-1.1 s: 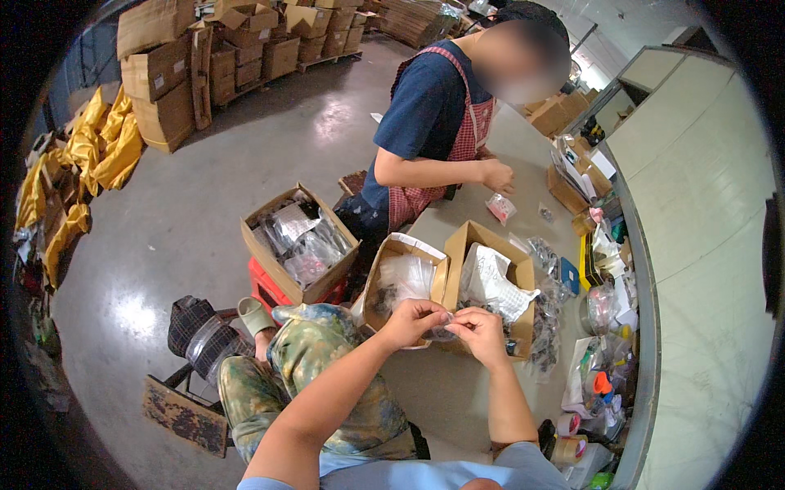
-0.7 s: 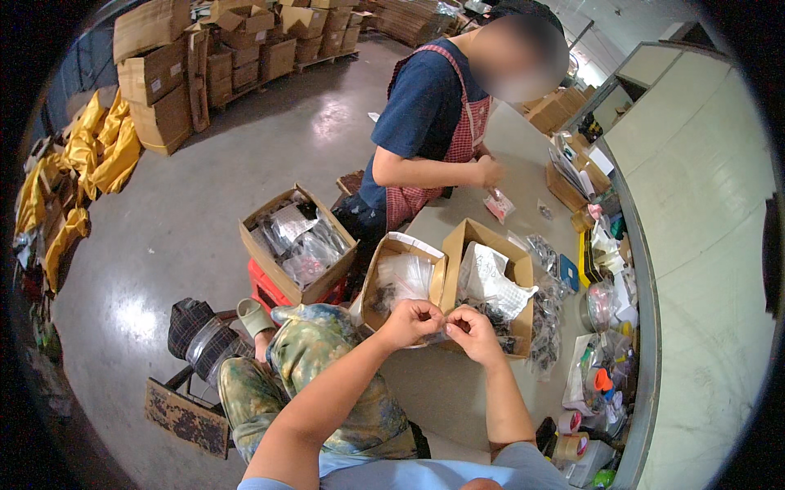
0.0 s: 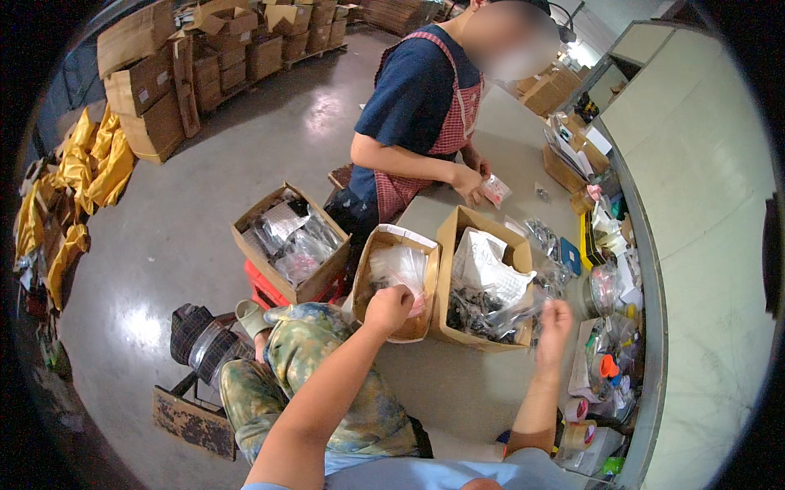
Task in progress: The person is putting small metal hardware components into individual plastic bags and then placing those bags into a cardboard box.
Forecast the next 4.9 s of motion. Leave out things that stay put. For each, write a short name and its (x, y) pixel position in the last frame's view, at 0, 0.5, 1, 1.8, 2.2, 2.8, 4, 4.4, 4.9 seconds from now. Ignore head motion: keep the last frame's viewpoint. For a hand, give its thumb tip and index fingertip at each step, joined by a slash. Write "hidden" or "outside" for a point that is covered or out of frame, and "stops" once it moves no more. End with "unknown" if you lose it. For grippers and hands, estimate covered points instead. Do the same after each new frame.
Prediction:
small clear zip bag: hidden hidden (417, 305) (425, 308) (422, 321) (422, 321) (425, 323) (426, 346) (429, 338)
small dark metal hardware parts: hidden hidden hidden hidden hidden (524, 283) hidden (434, 341) (443, 326)
left hand: (414, 301)/(409, 299) (404, 304)/(401, 303) (419, 296)/(415, 293) (430, 323)/(433, 299) (426, 332)/(429, 311) (432, 328)/(431, 311) (443, 339)/(443, 320) (437, 370)/(448, 355) (436, 362)/(450, 342)
right hand: (547, 304)/(545, 310) (517, 310)/(520, 313) (476, 317)/(479, 316) (427, 337)/(431, 322) (476, 313)/(477, 307) (518, 286)/(527, 278) (519, 278)/(519, 281) (446, 342)/(444, 335) (447, 307)/(442, 291)

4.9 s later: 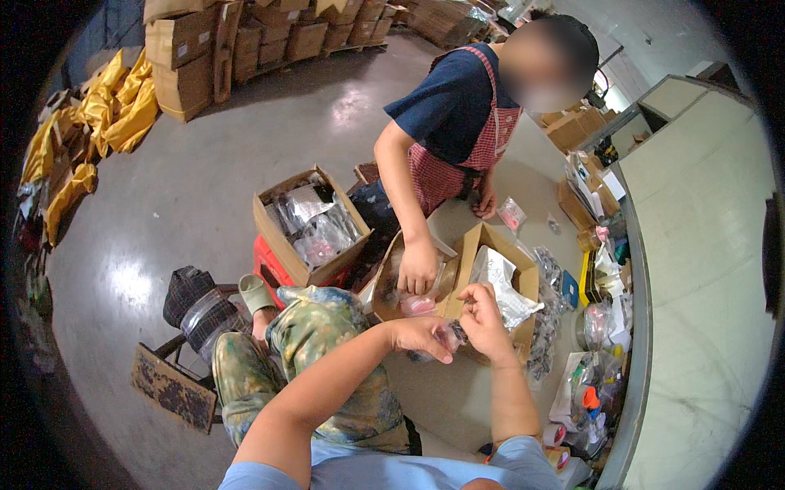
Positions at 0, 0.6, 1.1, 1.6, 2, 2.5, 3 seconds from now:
small clear zip bag: (439, 341) (429, 346) (434, 335) (443, 329) (444, 328) (527, 325) hidden
small dark metal hardware parts: (455, 331) (426, 349) (426, 344) (441, 333) (441, 332) (522, 327) hidden
left hand: (443, 364)/(457, 348) (450, 354)/(463, 334) (444, 340)/(460, 300) (450, 315)/(450, 318) (451, 312)/(449, 316) (425, 307)/(418, 304) (415, 304)/(409, 304)
right hand: (463, 313)/(461, 297) (452, 335)/(450, 327) (452, 333)/(450, 328) (456, 324)/(459, 322) (461, 327)/(466, 327) (548, 322)/(545, 328) (512, 328)/(511, 335)

